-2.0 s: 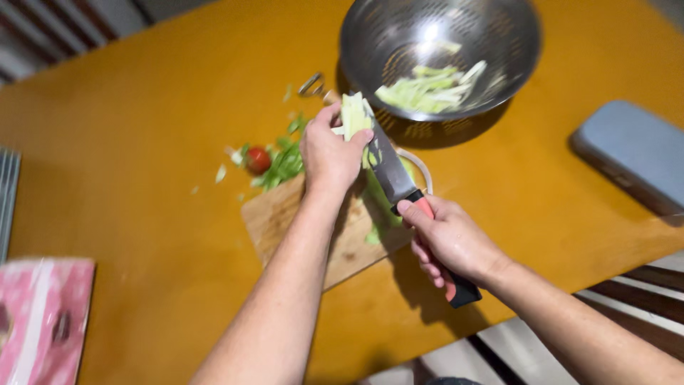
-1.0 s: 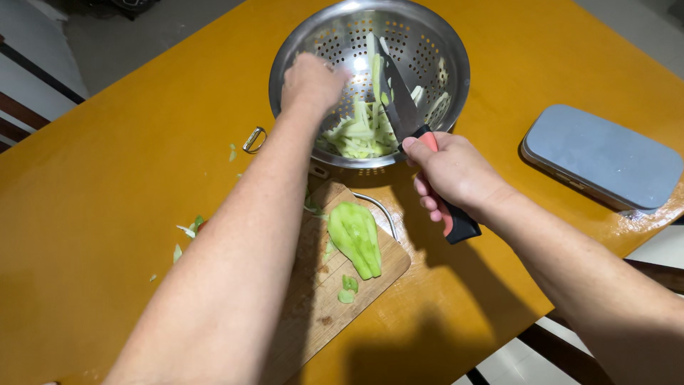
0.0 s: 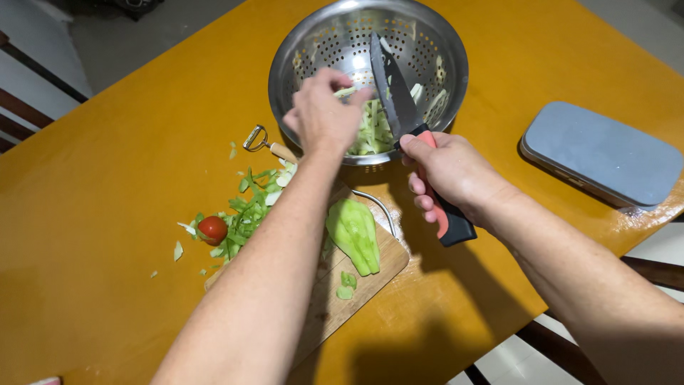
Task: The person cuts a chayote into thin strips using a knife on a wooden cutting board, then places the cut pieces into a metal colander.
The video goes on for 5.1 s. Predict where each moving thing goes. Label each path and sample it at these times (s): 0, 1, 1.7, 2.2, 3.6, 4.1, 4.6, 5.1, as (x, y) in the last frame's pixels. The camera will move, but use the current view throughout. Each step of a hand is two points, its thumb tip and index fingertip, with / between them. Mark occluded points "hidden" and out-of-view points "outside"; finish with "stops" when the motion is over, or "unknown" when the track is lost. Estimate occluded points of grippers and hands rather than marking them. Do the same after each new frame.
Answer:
kitchen knife with red and black handle: (410, 128) (344, 208) (303, 272) (295, 289) (287, 300) (281, 286) (284, 290) (290, 298)
small peeled chayote piece: hidden (270, 245) (228, 258) (244, 271) (250, 268) (241, 273) (237, 273) (245, 268)
left hand: (367, 95)/(346, 87) (260, 225)/(251, 215) (243, 255)/(220, 256) (232, 271)/(222, 269) (239, 280)/(238, 279) (228, 288)/(226, 284) (238, 277)/(237, 275) (241, 275)/(240, 275)
right hand: (406, 139)/(410, 164) (342, 221)/(358, 244) (300, 286)/(319, 299) (296, 303)/(317, 312) (293, 312)/(313, 307) (285, 298)/(307, 292) (287, 303)/(311, 296) (295, 311)/(314, 305)

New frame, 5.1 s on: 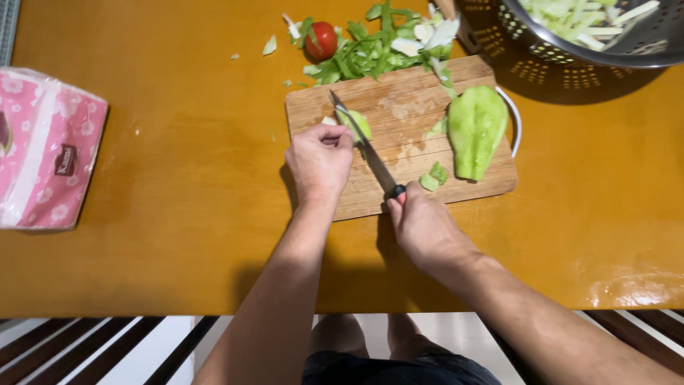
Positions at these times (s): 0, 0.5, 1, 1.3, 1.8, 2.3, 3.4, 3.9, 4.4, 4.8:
kitchen knife with red and black handle: (388, 183) (396, 180) (395, 178) (393, 181) (388, 187) (406, 168) (393, 189) (408, 174) (400, 184) (395, 192)
right hand: (390, 199)/(407, 203) (397, 195)/(416, 201) (397, 193)/(415, 201) (395, 195)/(414, 202) (394, 203)/(411, 206) (407, 184)/(423, 196) (394, 203)/(411, 208) (408, 187)/(424, 200) (400, 197)/(414, 208) (399, 209)/(414, 214)

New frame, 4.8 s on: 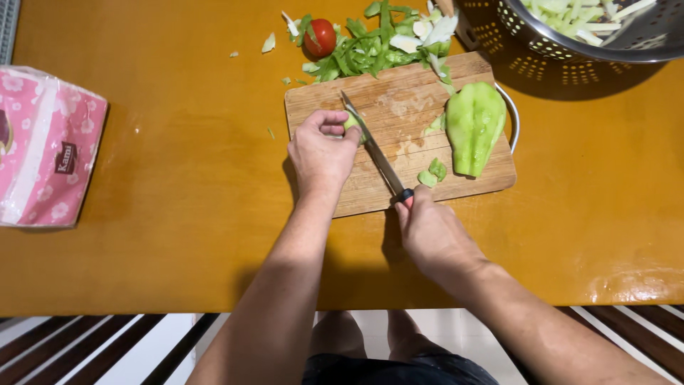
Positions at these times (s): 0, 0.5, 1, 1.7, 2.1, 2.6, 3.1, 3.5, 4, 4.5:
kitchen knife with red and black handle: (397, 187) (413, 178) (421, 174) (408, 174) (405, 173) (398, 171) (399, 176) (406, 165) (398, 170) (394, 168)
small peeled chayote piece: (355, 128) (355, 124) (354, 121) (360, 123) (361, 122) (362, 116) (365, 115) (358, 120) stops
left hand: (354, 130)/(343, 123) (339, 127)/(318, 126) (357, 124)/(342, 120) (353, 117)/(349, 126) (357, 124)/(349, 123) (354, 120)/(351, 121) (355, 121)/(354, 122) (347, 123)/(350, 125) stops
right hand: (401, 204)/(416, 209) (415, 194)/(431, 207) (423, 186)/(438, 195) (411, 189)/(428, 196) (405, 188)/(423, 194) (399, 189)/(417, 197) (400, 194)/(417, 200) (406, 181)/(422, 191) (399, 185)/(418, 191) (395, 183)/(414, 190)

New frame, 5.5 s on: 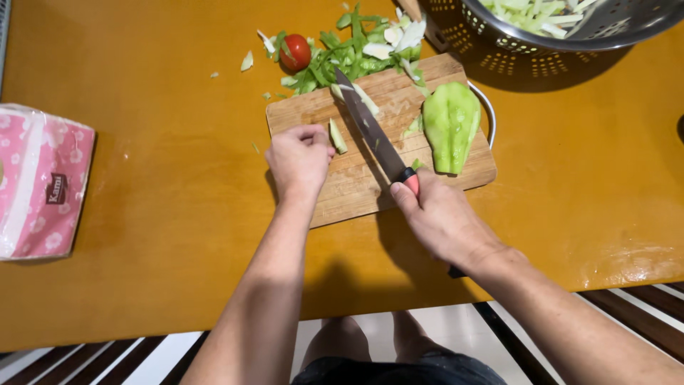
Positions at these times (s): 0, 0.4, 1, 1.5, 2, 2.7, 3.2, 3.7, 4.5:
kitchen knife with red and black handle: (398, 170) (415, 161) (403, 173) (379, 194) (411, 177) (407, 178) (408, 177) (415, 169) (451, 169)
left hand: (322, 131)/(327, 130) (343, 97)/(344, 69) (314, 85)/(309, 86) (295, 106)/(294, 111) (344, 124)/(343, 121) (350, 127)/(348, 126) (343, 129)/(343, 127) (340, 129)/(335, 121) (371, 123)/(320, 110)
right hand: (395, 185)/(411, 200) (413, 177)/(426, 195) (403, 187)/(416, 198) (382, 210)/(398, 213) (413, 191)/(430, 195) (411, 195)/(432, 194) (418, 193)/(436, 197) (415, 182)/(440, 205) (474, 199)/(490, 180)

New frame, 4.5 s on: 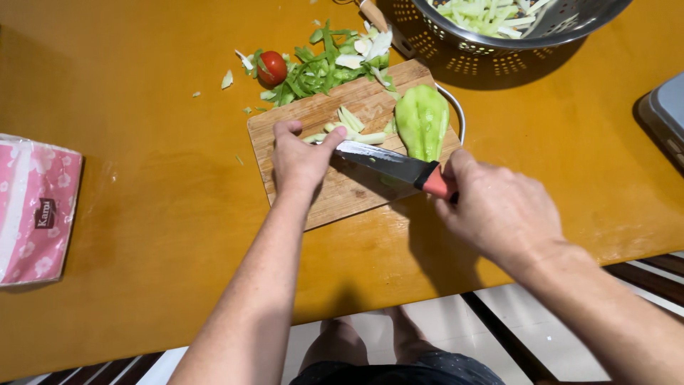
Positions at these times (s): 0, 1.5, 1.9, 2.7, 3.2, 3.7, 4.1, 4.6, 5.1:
kitchen knife with red and black handle: (419, 173) (424, 166) (403, 183) (445, 173) (602, 75) (587, 92) (472, 147) (421, 173) (408, 192)
bunch of short chayote strips: (346, 129) (341, 131) (343, 132) (378, 110) outside (503, 21) stops
few thin chayote strips: hidden hidden hidden hidden hidden (363, 131) (363, 131) (363, 131) (338, 140)
left hand: (342, 135)/(294, 127) (348, 158)/(319, 106) (354, 161)/(333, 105) (389, 124)/(385, 79) (531, 7)/outside (437, 40)/(446, 11) (321, 127)/(314, 107) (323, 153)/(319, 141) (331, 147)/(333, 127)
right hand: (442, 200)/(456, 182) (434, 171)/(443, 196) (416, 187)/(417, 209) (459, 175)/(454, 201) (611, 88)/(582, 118) (597, 106)/(571, 132) (486, 154)/(477, 183) (435, 175)/(440, 201) (417, 191)/(429, 221)

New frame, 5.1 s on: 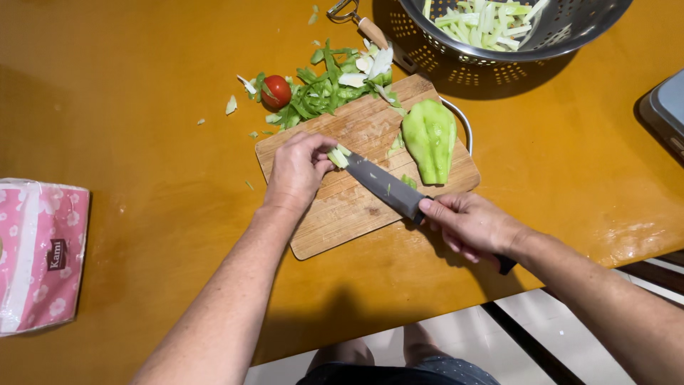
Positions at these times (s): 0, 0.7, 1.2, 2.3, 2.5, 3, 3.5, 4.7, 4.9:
kitchen knife with red and black handle: (411, 203) (549, 107) (600, 86) (581, 86) (539, 99) (385, 178) (349, 198) (342, 206) (342, 209)
few thin chayote strips: (339, 156) (481, 5) hidden hidden hidden hidden hidden hidden hidden
left hand: (333, 163)/(334, 144) (454, 13)/outside (475, 17)/outside (467, 48)/(468, 48) (439, 66)/(449, 51) (285, 162)/(276, 157) (301, 174)/(287, 163) (293, 176)/(286, 167) (292, 174)/(285, 166)
right hand: (421, 201)/(435, 230) (569, 104)/(554, 155) (627, 91)/(585, 127) (598, 95)/(565, 126) (549, 113)/(528, 140) (386, 193)/(403, 210) (355, 209)/(376, 216) (352, 224)/(369, 219) (352, 226)/(368, 221)

